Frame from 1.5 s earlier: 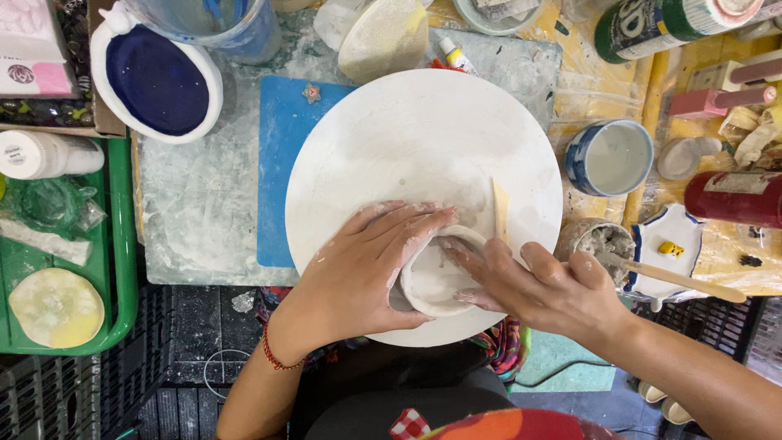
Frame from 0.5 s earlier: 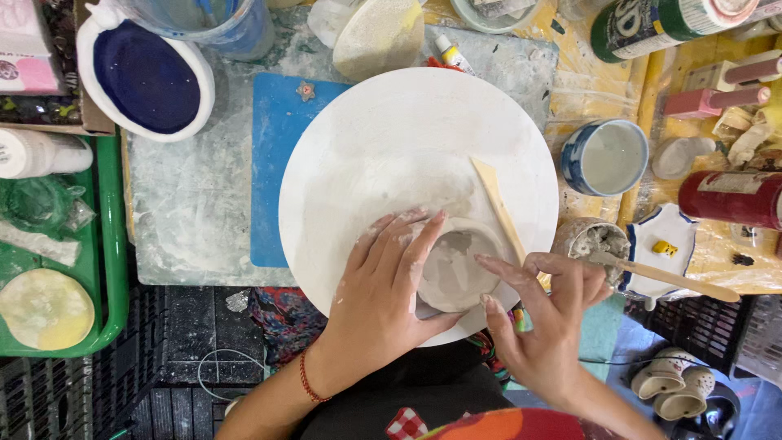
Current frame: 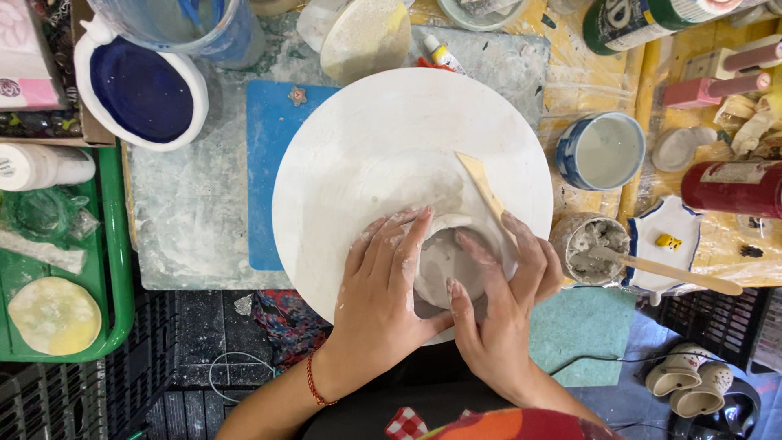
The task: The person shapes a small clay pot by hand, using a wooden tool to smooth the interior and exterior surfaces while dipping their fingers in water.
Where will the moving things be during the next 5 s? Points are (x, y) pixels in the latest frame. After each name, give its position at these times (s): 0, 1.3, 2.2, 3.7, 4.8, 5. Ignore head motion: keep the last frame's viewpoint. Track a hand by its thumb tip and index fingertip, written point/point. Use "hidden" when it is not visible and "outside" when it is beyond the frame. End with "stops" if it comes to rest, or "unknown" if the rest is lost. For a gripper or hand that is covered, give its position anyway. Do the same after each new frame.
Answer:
small white clay pot: (455, 262) (459, 259) (465, 254) (464, 254) (477, 251) (482, 249)
left hand: (464, 305)/(424, 210) (461, 313)/(429, 210) (450, 299)/(435, 213) (464, 301)/(436, 216) (463, 303)/(451, 202) (488, 300)/(460, 197)
right hand: (457, 284)/(464, 245) (446, 328)/(432, 285) (440, 304)/(453, 236) (463, 314)/(451, 279) (511, 304)/(523, 281) (602, 285)/(616, 295)

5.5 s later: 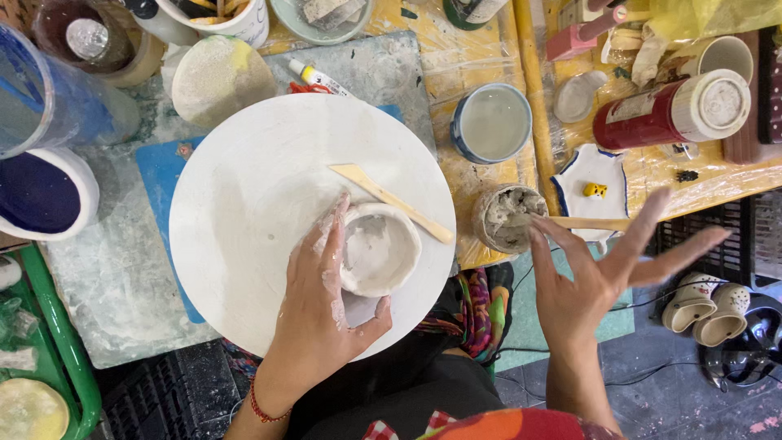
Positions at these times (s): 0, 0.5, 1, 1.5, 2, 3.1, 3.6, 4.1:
left hand: (387, 301)/(337, 215) (383, 304)/(331, 224) (381, 311)/(326, 224) (378, 310)/(331, 222) (382, 310)/(325, 220) (384, 316)/(326, 220) (380, 322)/(325, 223) (384, 325)/(328, 223)
right hand: (538, 243)/(542, 229) (508, 216)/(513, 208) (508, 219)/(516, 210) (507, 225)/(515, 215) (426, 308)/(439, 290) (387, 306)/(363, 282) (362, 327)/(347, 277) (379, 313)/(356, 285)

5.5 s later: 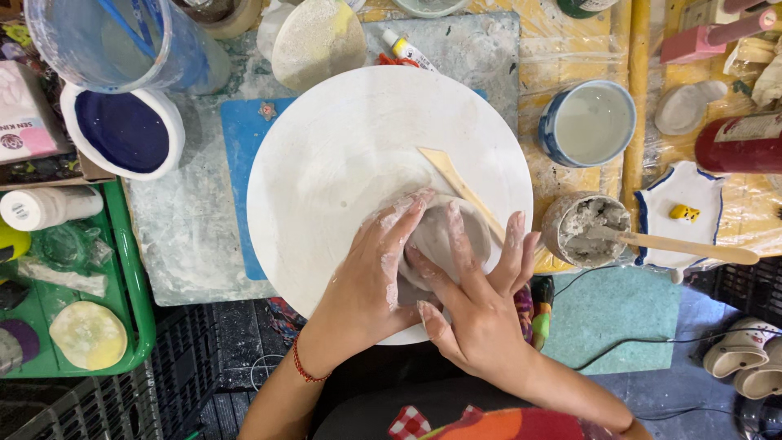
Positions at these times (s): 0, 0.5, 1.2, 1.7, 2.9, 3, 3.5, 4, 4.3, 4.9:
right hand: (423, 306)/(417, 261) (469, 305)/(447, 266) (441, 301)/(438, 261) (440, 289)/(439, 245) (438, 287)/(427, 256) (439, 280)/(423, 238) (461, 267)/(477, 237) (457, 268)/(472, 262) (456, 261)/(447, 243) (463, 269)/(485, 274)

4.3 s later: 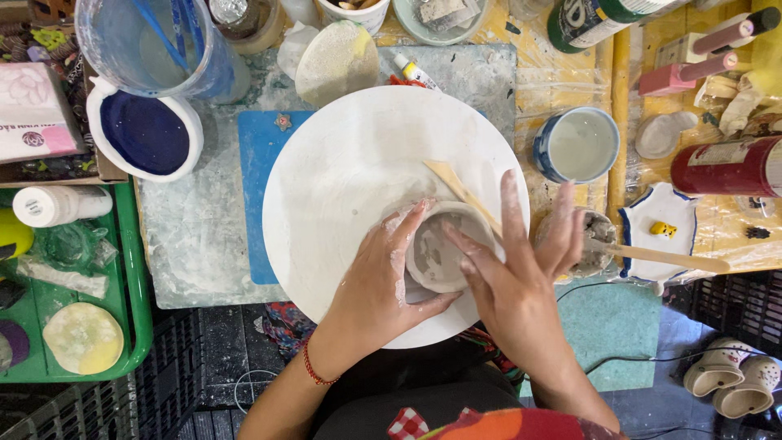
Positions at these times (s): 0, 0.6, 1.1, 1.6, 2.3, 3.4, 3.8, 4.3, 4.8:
small white clay pot: (448, 247) (454, 249) (455, 255) (447, 250) (441, 253) (446, 256) (446, 253) (439, 253) (438, 260)
left hand: (453, 298)/(421, 198) (459, 298)/(429, 210) (458, 308)/(433, 206) (459, 299)/(419, 201) (451, 306)/(419, 202) (450, 304)/(419, 205) (448, 304)/(424, 206) (449, 306)/(418, 206) (445, 316)/(411, 198)
right hand: (460, 263)/(452, 246) (467, 270)/(487, 275) (555, 175)/(579, 154) (511, 290)/(516, 236) (428, 324)/(468, 229) (409, 320)/(491, 244) (415, 321)/(489, 250) (467, 327)/(476, 264) (596, 173)/(609, 171)

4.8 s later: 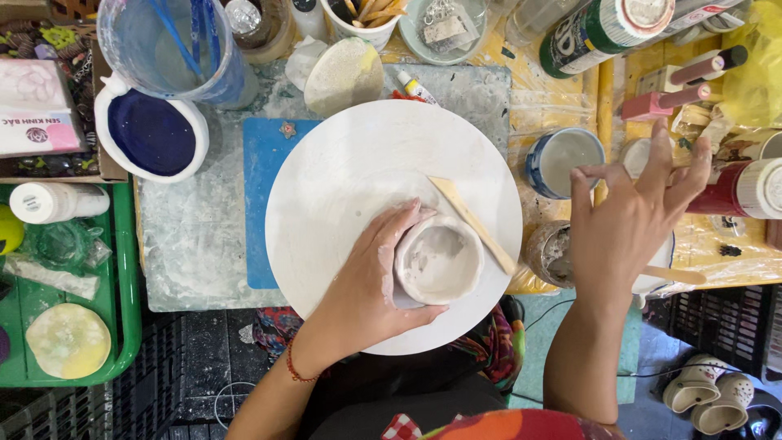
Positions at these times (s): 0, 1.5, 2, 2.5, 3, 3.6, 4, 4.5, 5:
small white clay pot: (439, 260) (411, 350) (414, 349) (409, 304) (401, 297) (401, 299) (402, 298) (405, 311) (414, 309)
left hand: (443, 314)/(414, 201) (382, 350)/(378, 206) (392, 283)/(426, 238) (367, 308)/(405, 261) (352, 285)/(393, 258) (358, 286)/(396, 274) (362, 285)/(399, 271) (372, 278)/(416, 277) (371, 286)/(408, 251)
right hand: (579, 185)/(590, 184) (401, 349)/(419, 253) (402, 309)/(423, 286) (495, 277)/(493, 222) (537, 187)/(550, 163) (408, 374)/(432, 270) (413, 371)/(429, 261) (425, 295)/(436, 252) (422, 277)/(414, 254)

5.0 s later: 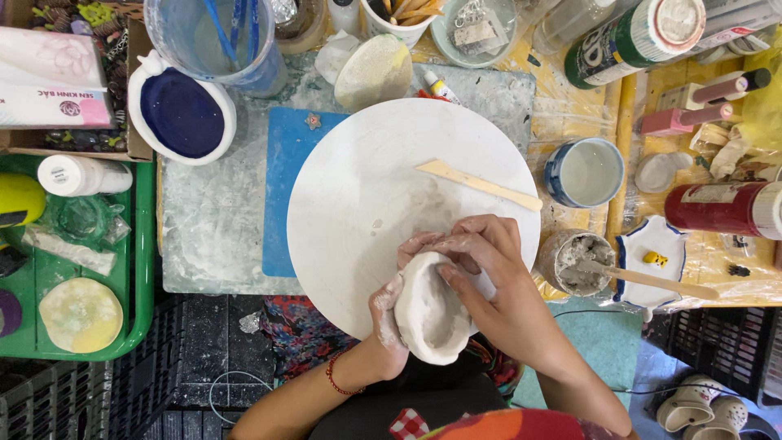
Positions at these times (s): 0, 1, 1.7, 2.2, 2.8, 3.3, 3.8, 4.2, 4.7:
left hand: (391, 282)/(427, 250) (400, 307)/(421, 260) (408, 323)/(433, 246) (400, 323)/(431, 247) (384, 304)/(409, 254) (388, 303)/(411, 245) (407, 339)/(420, 233) (405, 325)/(426, 230) (409, 319)/(433, 228)
right hand: (444, 276)/(438, 252) (560, 214)/(581, 221) (450, 283)/(450, 255) (439, 268)/(447, 256) (586, 194)/(592, 196) (540, 229)/(561, 237) (456, 286)/(458, 259) (453, 277)/(460, 260) (455, 263)/(476, 261)

